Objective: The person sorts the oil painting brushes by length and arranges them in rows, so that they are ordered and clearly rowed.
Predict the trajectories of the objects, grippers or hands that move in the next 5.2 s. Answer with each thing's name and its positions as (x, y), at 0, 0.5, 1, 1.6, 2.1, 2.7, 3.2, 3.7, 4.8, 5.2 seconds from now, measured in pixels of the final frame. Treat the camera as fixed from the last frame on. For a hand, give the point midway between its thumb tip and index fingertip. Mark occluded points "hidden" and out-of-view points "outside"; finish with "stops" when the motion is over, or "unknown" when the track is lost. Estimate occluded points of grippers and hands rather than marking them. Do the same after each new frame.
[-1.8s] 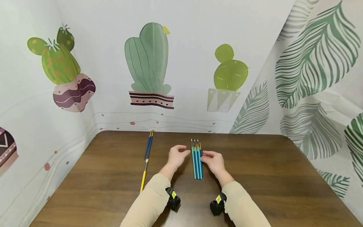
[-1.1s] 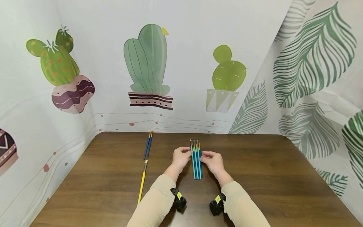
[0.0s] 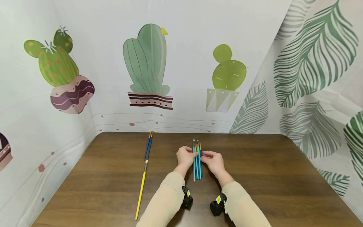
mint green paintbrush: (194, 160) (194, 160) (192, 160) (188, 161) (185, 162) (181, 164) (177, 165) (172, 165) (159, 169) (153, 172)
left hand: (196, 152) (194, 151) (193, 151) (190, 151) (187, 152) (183, 152) (178, 154) (173, 154) (160, 157) (154, 160)

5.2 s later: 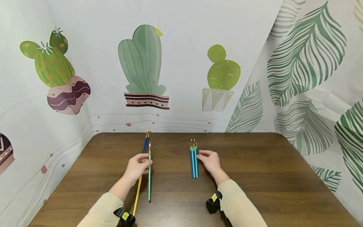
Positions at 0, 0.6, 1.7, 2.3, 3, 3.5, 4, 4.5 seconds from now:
mint green paintbrush: (150, 172) (142, 175) (132, 184) (132, 187) (133, 187) (133, 188) (133, 189) (132, 186)
left hand: (150, 159) (143, 162) (136, 172) (137, 176) (137, 176) (137, 177) (138, 175) (139, 169)

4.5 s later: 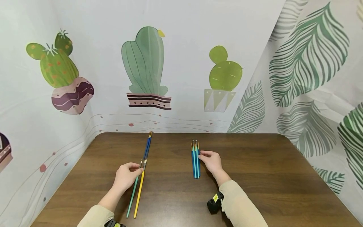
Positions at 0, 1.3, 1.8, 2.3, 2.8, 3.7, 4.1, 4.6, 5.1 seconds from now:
left hand: (141, 169) (163, 158) (173, 156) (181, 155) (189, 155) (193, 154) (195, 158) (194, 157) (193, 156)

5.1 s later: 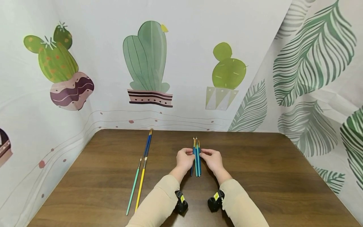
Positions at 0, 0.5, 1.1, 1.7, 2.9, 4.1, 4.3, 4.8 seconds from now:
dark blue paintbrush: (193, 158) (191, 157) (184, 155) (175, 152) (158, 146) (144, 143) stops
left hand: (194, 154) (193, 153) (186, 151) (177, 150) (159, 143) (145, 138) stops

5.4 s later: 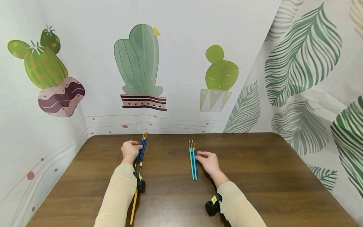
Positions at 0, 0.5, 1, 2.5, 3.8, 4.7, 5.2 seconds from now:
left hand: (140, 145) (140, 145) (141, 145) (162, 147) (186, 155) (192, 155) (192, 156)

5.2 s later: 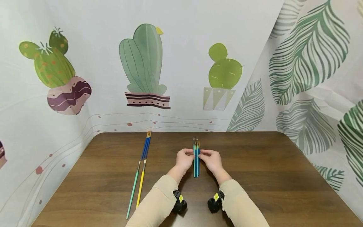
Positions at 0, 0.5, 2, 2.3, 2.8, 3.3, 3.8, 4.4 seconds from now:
mint green paintbrush: (195, 158) (195, 158) (194, 157) (193, 157) (189, 158) (183, 160) (175, 161) (167, 166)
left hand: (195, 154) (195, 154) (195, 154) (194, 154) (190, 154) (184, 155) (177, 155) (168, 157)

